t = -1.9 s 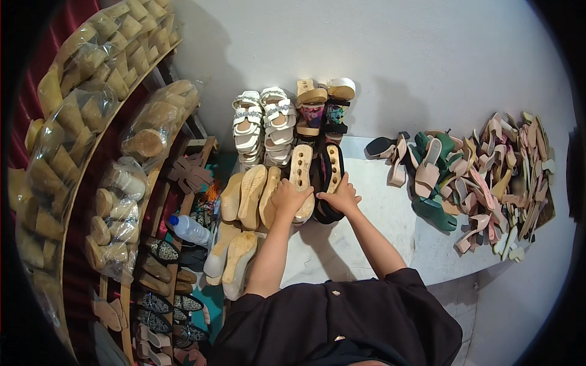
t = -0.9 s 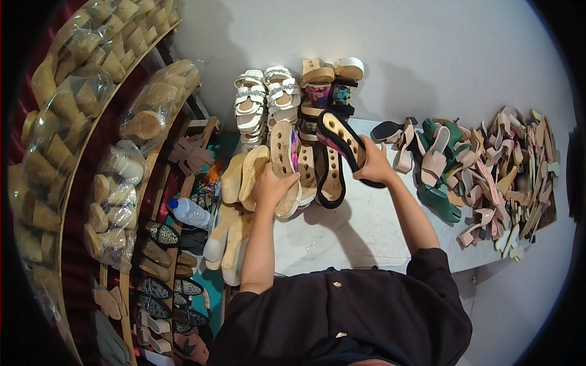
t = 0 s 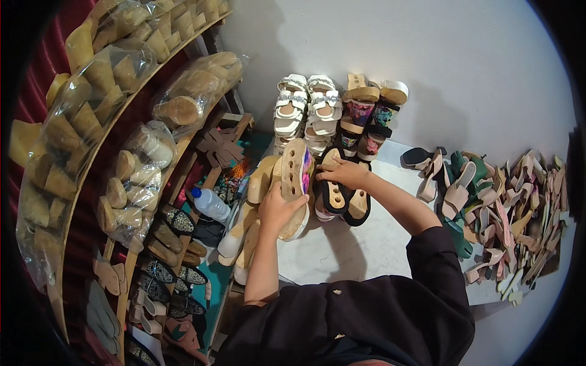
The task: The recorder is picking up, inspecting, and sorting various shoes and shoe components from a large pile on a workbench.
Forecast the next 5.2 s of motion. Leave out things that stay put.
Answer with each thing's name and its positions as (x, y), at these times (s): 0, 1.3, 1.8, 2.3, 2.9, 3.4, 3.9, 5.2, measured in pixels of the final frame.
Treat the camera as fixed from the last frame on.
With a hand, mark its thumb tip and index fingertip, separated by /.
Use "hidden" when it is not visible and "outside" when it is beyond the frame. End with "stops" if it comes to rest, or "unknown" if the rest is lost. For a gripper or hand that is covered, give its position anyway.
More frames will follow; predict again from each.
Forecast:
tan wedge sole with floral sides: (296, 188) (374, 187) (364, 183) (372, 186) (364, 186) (360, 184) stops
left hand: (305, 197)/(286, 187) (345, 207)/(337, 186) (340, 206)/(337, 187) (345, 207)/(339, 185) (334, 202)/(319, 178) (331, 199)/(323, 179) (351, 209)/(344, 181) (357, 216)/(361, 193)
right hand: (342, 181)/(318, 177) (373, 155)/(379, 154) (373, 157)/(374, 157) (386, 169)/(384, 168) (366, 179)/(362, 178) (359, 179)/(353, 183) (362, 176)/(350, 179) (373, 186)/(367, 184)

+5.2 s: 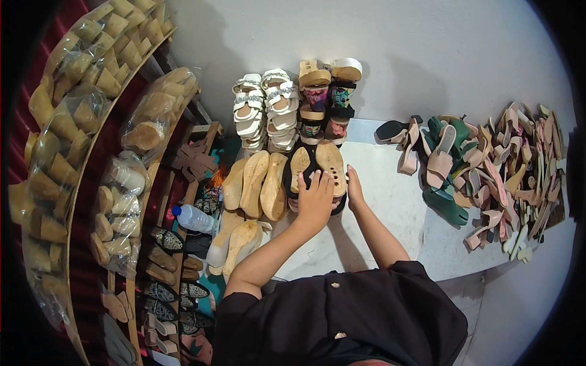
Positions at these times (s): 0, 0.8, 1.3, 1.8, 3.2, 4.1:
black-edged floral wedge sole: (301, 171) (299, 178) (299, 174) (300, 172) (313, 178) (313, 178)
left hand: (334, 204)/(333, 179) (304, 202)/(281, 185) (312, 206)/(288, 195) (314, 206)/(282, 194) (454, 259)/(462, 242) (485, 233)/(487, 218)
right hand: (348, 170)/(344, 168) (356, 184)/(353, 175) (344, 189)/(346, 182) (344, 187)/(348, 180) (484, 266)/(488, 261) (500, 217)/(501, 214)

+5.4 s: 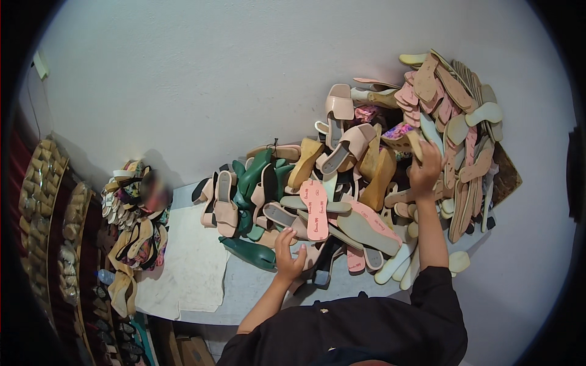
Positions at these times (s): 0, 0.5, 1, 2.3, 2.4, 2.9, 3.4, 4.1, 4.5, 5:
tan floral wedge sole marked 21: (407, 140) (334, 240) (276, 232) (276, 233) (273, 233) (275, 231) (292, 227) (307, 230) (320, 237) (319, 221)
black-edged floral wedge sole: hidden hidden hidden hidden hidden (385, 153) (395, 155) (344, 209) (315, 234) (298, 244)
left hand: (303, 246)/(294, 233) (329, 265)/(324, 229) (281, 255)/(279, 236) (278, 254)/(277, 237) (275, 253)/(275, 236) (278, 252)/(279, 234) (291, 247)/(293, 232) (308, 243)/(311, 232) (295, 241)/(294, 225) (300, 258)/(298, 234)
right hand: (415, 156)/(418, 142) (344, 210)/(349, 196) (380, 159)/(381, 146) (381, 159)/(386, 143) (385, 156)/(388, 144) (383, 143)/(390, 141) (399, 139)/(410, 134) (356, 251)/(379, 233) (319, 271)/(336, 261) (330, 256)/(335, 244)

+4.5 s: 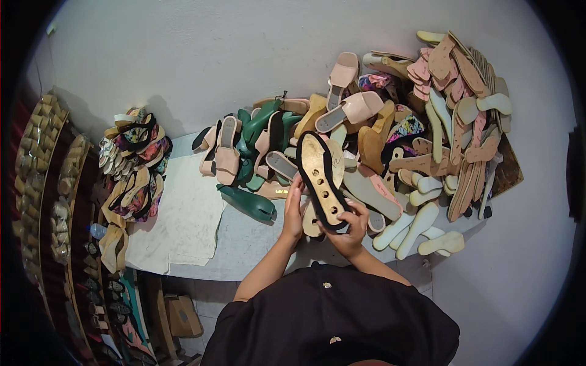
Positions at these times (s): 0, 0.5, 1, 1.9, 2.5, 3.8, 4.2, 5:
tan floral wedge sole marked 21: (325, 188) (325, 174) (326, 178) (172, 218) (174, 222) (127, 175) (91, 196) (128, 184)
black-edged floral wedge sole: (321, 181) (302, 192) (277, 208) (108, 232) (96, 200) (99, 186) (83, 184) (83, 184)
left hand: (299, 189)/(299, 174) (302, 208)/(302, 185) (279, 244)/(287, 197) (124, 257)/(109, 235) (97, 192)/(105, 185) (104, 184)/(107, 167) (82, 196)/(70, 177) (124, 189)/(131, 192)
right hand: (320, 223)/(340, 213) (331, 212)/(336, 201) (324, 228)/(323, 210) (183, 235)/(189, 220) (184, 236)/(188, 223) (120, 213)/(135, 186) (102, 197)/(111, 166) (129, 186)/(137, 170)

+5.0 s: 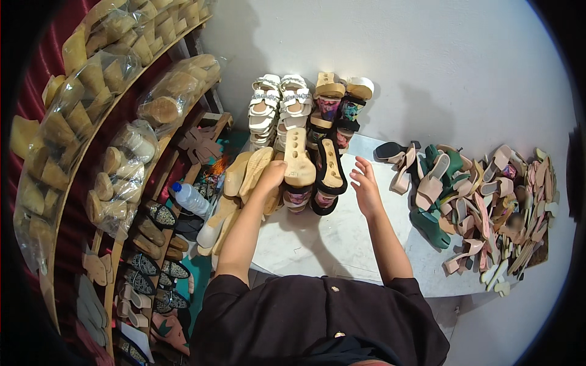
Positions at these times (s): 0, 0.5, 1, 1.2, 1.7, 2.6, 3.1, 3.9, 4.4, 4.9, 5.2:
left hand: (284, 162)/(286, 169) (290, 164)/(288, 167) (278, 163)/(281, 161) (285, 189)/(283, 180) (347, 257)/(346, 238) (433, 287)/(439, 272) (464, 244)/(466, 229) (489, 240)/(490, 233) stops
right hand: (353, 175)/(357, 158) (341, 176)/(336, 168) (343, 180)/(340, 170) (338, 201)/(351, 184) (374, 275)/(396, 267) (445, 320)/(450, 317) (478, 276)/(482, 272) (503, 227)/(504, 222) (498, 207)/(498, 202) (505, 213)/(506, 206) (513, 220)/(516, 209)

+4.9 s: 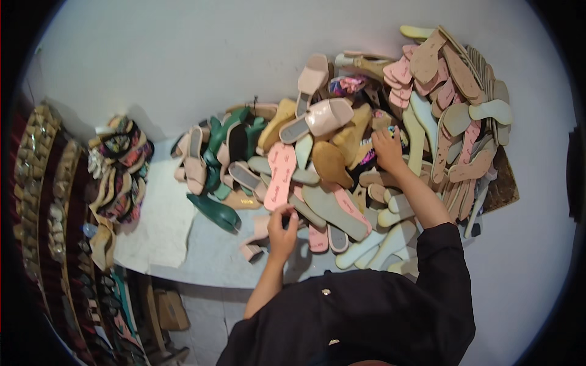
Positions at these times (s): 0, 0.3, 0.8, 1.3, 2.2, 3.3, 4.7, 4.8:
black-edged wedge sole with multicolour print: (376, 145) (377, 151) (342, 192) (288, 192) (254, 210) (237, 219) (155, 285) (155, 285)
black-edged floral wedge sole: hidden hidden (369, 148) (369, 148) (369, 160) (382, 171) (179, 250) (174, 251)
left hand: (294, 214)/(291, 206) (298, 211)/(291, 199) (330, 228)/(309, 184) (301, 210)/(285, 189) (266, 220)/(251, 202) (247, 228)/(231, 211) (159, 287)/(162, 283) (158, 286)/(162, 282)
right hand: (381, 148)/(376, 137) (390, 156)/(383, 137) (340, 215)/(338, 189) (345, 155)/(354, 140) (361, 177)/(366, 152) (401, 175)/(402, 144) (197, 248)/(210, 225) (189, 249)/(201, 227)

